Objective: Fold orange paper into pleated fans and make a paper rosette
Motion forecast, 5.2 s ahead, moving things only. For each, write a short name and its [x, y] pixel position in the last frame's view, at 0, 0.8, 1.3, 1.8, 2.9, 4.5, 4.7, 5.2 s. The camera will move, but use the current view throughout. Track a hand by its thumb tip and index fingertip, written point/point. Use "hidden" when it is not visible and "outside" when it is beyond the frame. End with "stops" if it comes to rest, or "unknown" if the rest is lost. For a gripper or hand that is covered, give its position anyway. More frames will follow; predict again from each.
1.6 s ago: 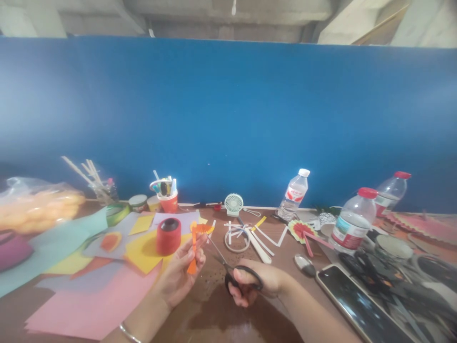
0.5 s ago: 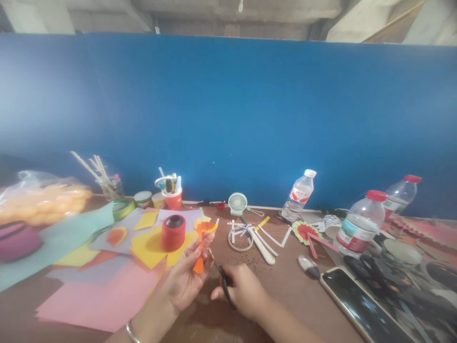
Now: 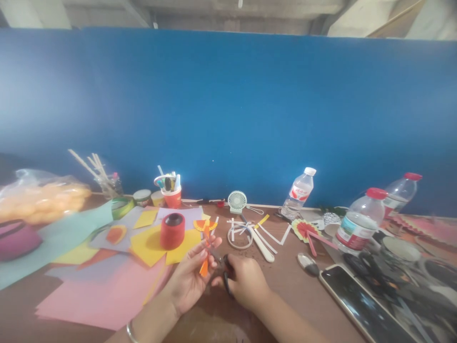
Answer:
orange pleated paper fan: [206, 252] [208, 255] [208, 256] [210, 254] [207, 248] [206, 242] [206, 242] [211, 247]
black-handled scissors: [224, 267] [224, 263] [224, 263] hidden [222, 265] [269, 226] [263, 230] [262, 240]

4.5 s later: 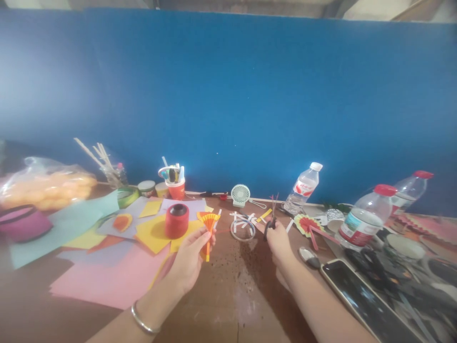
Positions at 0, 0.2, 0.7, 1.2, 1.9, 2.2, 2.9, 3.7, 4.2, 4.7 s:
orange pleated paper fan: [209, 232] [210, 232] [215, 237] [218, 243] [224, 249] [223, 252] [218, 261] [219, 261] [220, 254] [214, 245]
black-handled scissors: [272, 219] [265, 223] [266, 231] [266, 231] [266, 231] [266, 231] [266, 231] [266, 231] [257, 226] [261, 240]
left hand: [210, 235]/[214, 233] [211, 236]/[215, 234] [215, 238]/[218, 236] [218, 239]/[216, 226] [224, 251]/[226, 253] [225, 250]/[225, 254] [226, 247]/[225, 255] [223, 249]/[223, 253] [222, 244]/[224, 249] [212, 234]/[212, 239]
right hand: [258, 222]/[262, 219] [261, 231]/[269, 224] [231, 241]/[225, 230] [230, 246]/[224, 245] [231, 247]/[230, 251] [231, 247]/[232, 251] [232, 246]/[232, 250] [238, 241]/[240, 246] [259, 229]/[254, 226] [269, 246]/[267, 245]

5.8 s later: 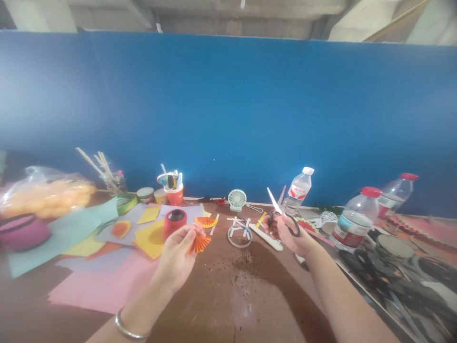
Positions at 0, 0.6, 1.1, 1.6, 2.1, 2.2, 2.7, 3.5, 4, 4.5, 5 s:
orange pleated paper fan: [199, 242] [151, 222] [188, 236] [199, 253] [199, 255] [199, 255] [201, 261] [207, 269] [205, 267] [203, 266] [205, 262]
black-handled scissors: [279, 212] [257, 233] [249, 243] [230, 264] [229, 264] [229, 264] [229, 264] [226, 267] [225, 264] [224, 265] [229, 252]
left hand: [195, 230]/[197, 233] [142, 207]/[142, 207] [188, 226]/[188, 225] [198, 238]/[199, 235] [201, 241]/[201, 238] [202, 242]/[202, 239] [206, 247]/[207, 246] [214, 256]/[214, 253] [212, 252]/[213, 251] [211, 251]/[211, 253] [210, 249]/[213, 240]
right hand: [280, 212]/[268, 222] [254, 245]/[258, 230] [260, 254]/[248, 264] [246, 279]/[240, 289] [245, 278]/[241, 289] [244, 278]/[241, 289] [241, 280]/[238, 290] [242, 279]/[234, 296] [235, 277]/[242, 290] [233, 275]/[244, 285] [237, 265]/[232, 277]

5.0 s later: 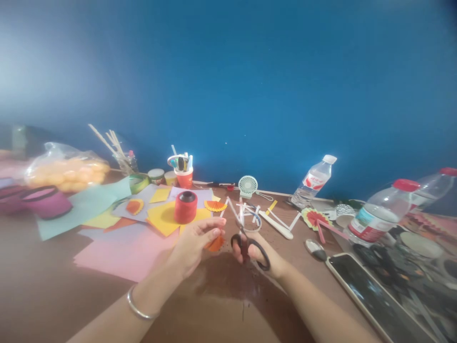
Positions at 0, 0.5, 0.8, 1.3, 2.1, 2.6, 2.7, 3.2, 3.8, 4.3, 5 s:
orange pleated paper fan: [216, 242] [219, 244] [221, 242] [225, 245] [230, 235] [235, 240] [235, 238] [231, 236] [230, 239] [228, 242] [229, 236]
black-handled scissors: [243, 234] [272, 212] [267, 216] stops
left hand: [221, 230]/[223, 222] [219, 230]/[223, 222] [219, 229]/[220, 222] [223, 233]/[220, 225] [223, 238]/[222, 231] [220, 245]/[227, 238] [220, 246]/[226, 233] [220, 239]/[224, 240] [219, 242]/[221, 241] [221, 244]/[224, 244] [225, 241]/[227, 239]
right hand: [251, 248]/[242, 258] [269, 220]/[278, 216] [270, 219]/[279, 219] [226, 243]/[224, 240] [229, 240]/[231, 233] [229, 251]/[231, 224] [230, 249]/[233, 224] [226, 259]/[239, 215] [234, 246]/[231, 234] [228, 249]/[227, 240] [231, 243]/[230, 226]

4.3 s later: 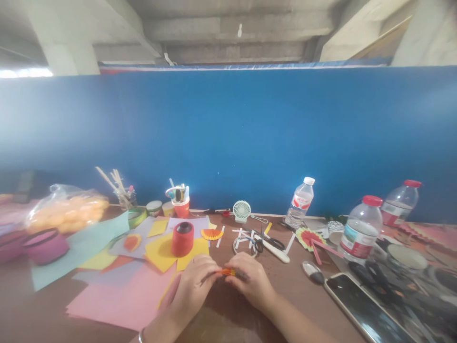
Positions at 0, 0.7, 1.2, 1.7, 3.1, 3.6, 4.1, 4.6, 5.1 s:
orange pleated paper fan: [226, 272] [227, 265] [224, 264] [223, 265] [227, 287] [226, 271] [223, 271] [218, 277] [224, 269]
left hand: [220, 275]/[222, 275] [223, 271]/[225, 269] [223, 268]/[225, 266] [225, 271]/[226, 270] [229, 301]/[229, 305] [227, 276]/[226, 275] [224, 269]/[224, 274] [221, 267]/[220, 273] [225, 271]/[227, 278]
right hand: [226, 280]/[225, 269] [230, 273]/[228, 254] [228, 271]/[227, 266] [230, 269]/[227, 268] [232, 313]/[220, 274] [230, 281]/[227, 261] [233, 274]/[229, 272] [220, 301]/[220, 284] [233, 269]/[229, 268]

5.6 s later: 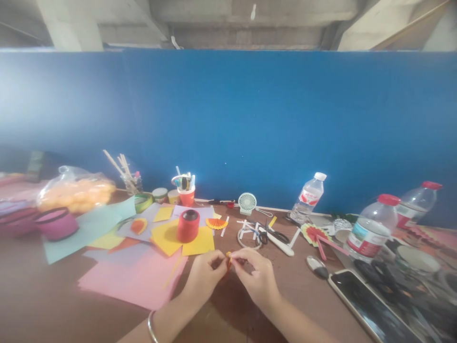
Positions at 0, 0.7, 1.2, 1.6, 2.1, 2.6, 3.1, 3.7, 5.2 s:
thin white tape roll: [249, 238] [249, 238] [249, 238] [249, 238] [249, 238] [249, 238] [249, 238] [249, 238] [246, 263]
left hand: [227, 262]/[227, 275] [231, 260]/[235, 262] [230, 264]/[234, 267] [228, 263]/[231, 268] [226, 265]/[224, 272] [224, 263]/[221, 272] [226, 266]/[222, 275] [226, 256]/[227, 257] [223, 253]/[222, 247]
right hand: [237, 262]/[232, 260] [235, 259]/[234, 256] [234, 263]/[235, 245] [233, 263]/[234, 261] [235, 278]/[232, 250] [235, 288]/[234, 243] [236, 265]/[237, 271] [251, 245]/[247, 234] [252, 248]/[250, 250]

